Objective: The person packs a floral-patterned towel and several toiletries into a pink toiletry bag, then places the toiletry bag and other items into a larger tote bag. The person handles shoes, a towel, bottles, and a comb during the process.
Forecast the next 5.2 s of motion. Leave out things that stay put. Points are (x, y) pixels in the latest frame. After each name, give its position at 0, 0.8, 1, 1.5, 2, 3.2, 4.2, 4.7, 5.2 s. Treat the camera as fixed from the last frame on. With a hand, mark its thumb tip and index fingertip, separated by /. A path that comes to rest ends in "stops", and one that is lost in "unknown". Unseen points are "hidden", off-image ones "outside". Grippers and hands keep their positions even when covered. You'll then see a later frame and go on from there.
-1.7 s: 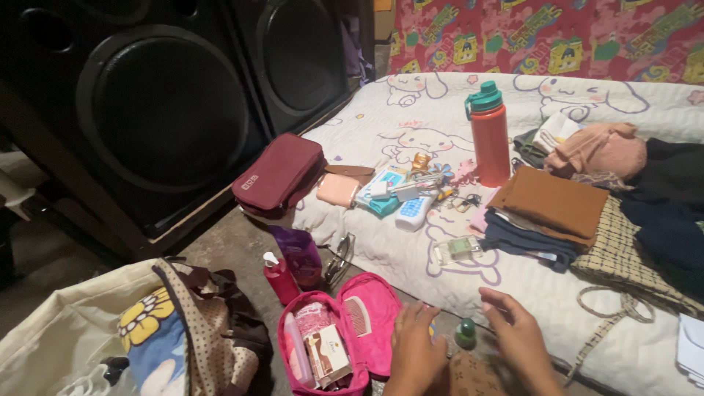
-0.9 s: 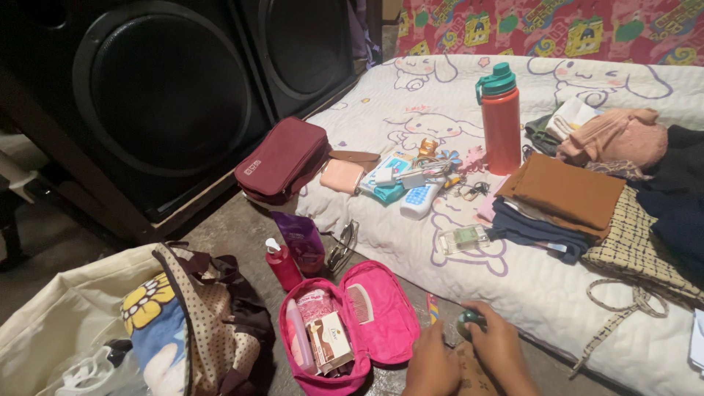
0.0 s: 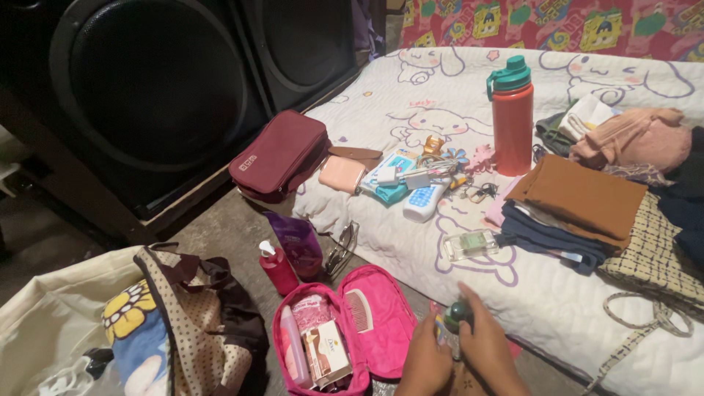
brown monogram makeup pouch: (466, 381) outside outside outside outside outside outside (467, 376) outside
small colorful tube: (438, 320) (437, 338) stops
left hand: (444, 342)/(431, 309) outside/(456, 373) outside/(456, 380) (417, 384)/(398, 369) outside/(416, 353) outside/(406, 360) outside (435, 370)/(434, 358) outside/(457, 385)
right hand: (463, 322)/(464, 285) (506, 360)/(508, 353) (501, 378)/(503, 367) outside/(484, 358) (467, 370)/(464, 360) (456, 388)/(460, 354) (483, 360)/(479, 335) (498, 345)/(486, 329) (514, 323)/(497, 314)

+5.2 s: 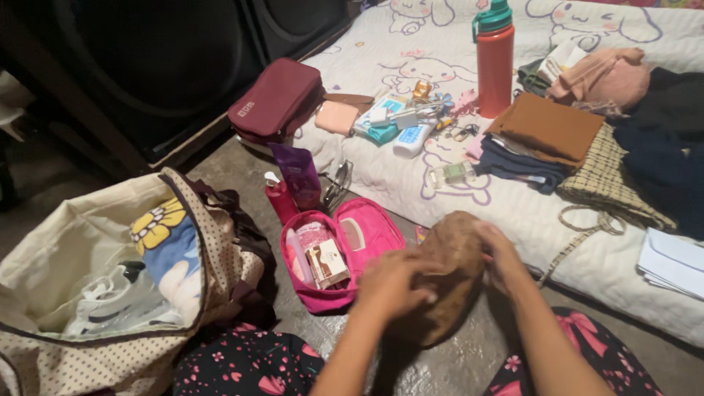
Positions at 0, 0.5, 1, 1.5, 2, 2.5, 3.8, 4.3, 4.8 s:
brown monogram makeup pouch: (443, 279) (461, 258) (467, 237) (452, 209) (429, 193) (398, 212) (388, 209) stops
clear eyeshadow palette: hidden hidden hidden (423, 278) (423, 278) (423, 278) (431, 267) (433, 264) (438, 244)
left hand: (425, 301)/(430, 266) (397, 265)/(405, 245) (405, 251)/(406, 225) (357, 242)/(361, 215) (372, 223)/(370, 215) (391, 229)/(363, 199) (416, 284)/(404, 264) (421, 275)/(410, 261) (412, 240)/(429, 236)
right hand: (481, 229)/(469, 226) (525, 219)/(528, 222) (542, 186)/(544, 190) (553, 193)/(533, 183) (483, 216)/(478, 195) (426, 217)/(430, 188) (439, 267)/(445, 244) (442, 258)/(440, 247) (449, 232)/(447, 223)

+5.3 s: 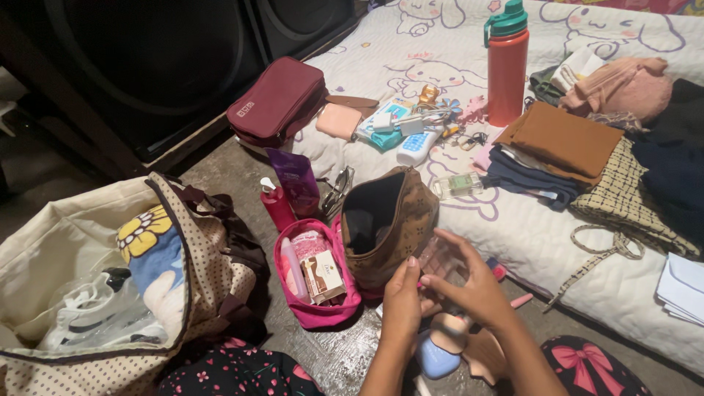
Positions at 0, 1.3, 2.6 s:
left hand: (410, 259)/(430, 259) (408, 256)/(424, 245) (425, 259)/(426, 246)
right hand: (426, 282)/(437, 232) (434, 267)/(445, 223) (438, 262)/(456, 220)

